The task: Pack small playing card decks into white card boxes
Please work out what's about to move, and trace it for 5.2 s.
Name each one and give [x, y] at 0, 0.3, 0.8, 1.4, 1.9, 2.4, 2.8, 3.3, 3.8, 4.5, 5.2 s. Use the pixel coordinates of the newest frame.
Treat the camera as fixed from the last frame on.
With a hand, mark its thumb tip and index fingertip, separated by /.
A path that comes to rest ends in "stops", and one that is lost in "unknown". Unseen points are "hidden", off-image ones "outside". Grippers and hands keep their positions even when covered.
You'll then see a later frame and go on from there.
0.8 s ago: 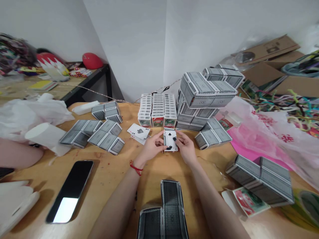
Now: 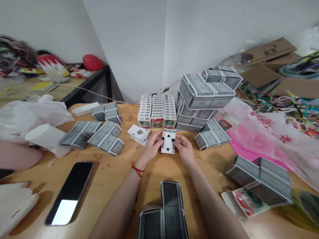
two of spades playing card: [168, 143] [167, 144] [169, 146] [168, 151] [168, 152] [169, 149] [165, 153] stops
left hand: [164, 141]/[165, 133] [162, 140]/[166, 138] [162, 142]/[165, 140] [161, 145]/[164, 146] [161, 146]/[165, 147] [162, 144]/[166, 143] [160, 145]/[164, 145] [162, 142]/[165, 140] [162, 141]/[163, 144] [163, 143]/[163, 146] [164, 142]/[164, 146]
right hand: [173, 141]/[172, 137] [173, 141]/[171, 140] [174, 143]/[171, 140] [173, 147]/[171, 146] [173, 147]/[172, 147] [173, 144]/[172, 143] [169, 144]/[169, 144] [169, 144]/[171, 145] [167, 144]/[167, 145] [167, 146]/[167, 147] [166, 145]/[167, 148]

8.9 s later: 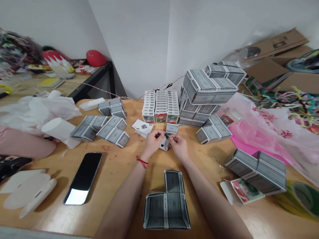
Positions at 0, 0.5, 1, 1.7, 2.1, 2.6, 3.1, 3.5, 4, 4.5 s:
two of spades playing card: [165, 143] [166, 144] [169, 143] [171, 143] [170, 143] [166, 144] [165, 142] [165, 142] [166, 143] [168, 140]
left hand: [164, 134]/[165, 135] [167, 137]/[167, 136] [167, 137]/[169, 138] [168, 140]/[171, 139] [167, 137]/[168, 138] [165, 135]/[167, 135] [162, 134]/[165, 134] [162, 134]/[165, 134] [165, 136]/[166, 133] [165, 135]/[166, 135]
right hand: [168, 137]/[168, 139] [170, 139]/[168, 139] [173, 138]/[172, 138] [176, 136]/[175, 137] [172, 138]/[172, 137] [170, 140]/[167, 142] [168, 144]/[163, 140] [167, 143]/[163, 141] [169, 138]/[169, 136] [171, 136]/[171, 138]

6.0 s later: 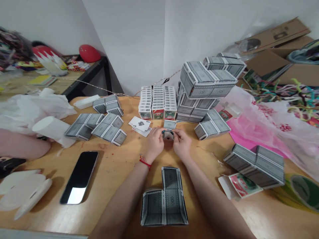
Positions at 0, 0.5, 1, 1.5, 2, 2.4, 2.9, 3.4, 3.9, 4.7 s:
left hand: [160, 135]/[167, 130] [166, 134]/[166, 134] [161, 135]/[167, 131] [167, 133]/[165, 132] [160, 128]/[158, 127] [160, 128]/[157, 128] [162, 130]/[160, 129] [162, 130]/[161, 129] [162, 132]/[163, 130] [163, 130]/[164, 131]

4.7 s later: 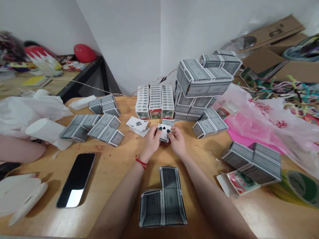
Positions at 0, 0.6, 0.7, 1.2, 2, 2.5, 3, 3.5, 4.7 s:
two of spades playing card: [164, 133] [161, 133] [161, 133] [162, 135] [163, 135] [163, 136] [166, 135] [166, 137] [163, 140]

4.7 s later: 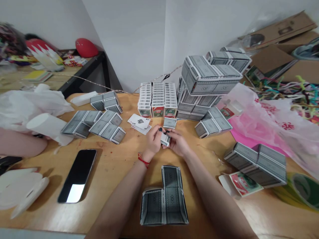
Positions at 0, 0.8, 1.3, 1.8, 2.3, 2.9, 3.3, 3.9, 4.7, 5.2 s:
two of spades playing card: [165, 139] [162, 137] [162, 134] [161, 134] [161, 134] [161, 134] [167, 132] stops
right hand: [168, 134]/[168, 132] [166, 137]/[164, 138] [163, 134]/[163, 136] [164, 134]/[162, 136] [163, 135]/[161, 138] [164, 134]/[162, 137] [172, 131]/[169, 131] [173, 130]/[170, 130] stops

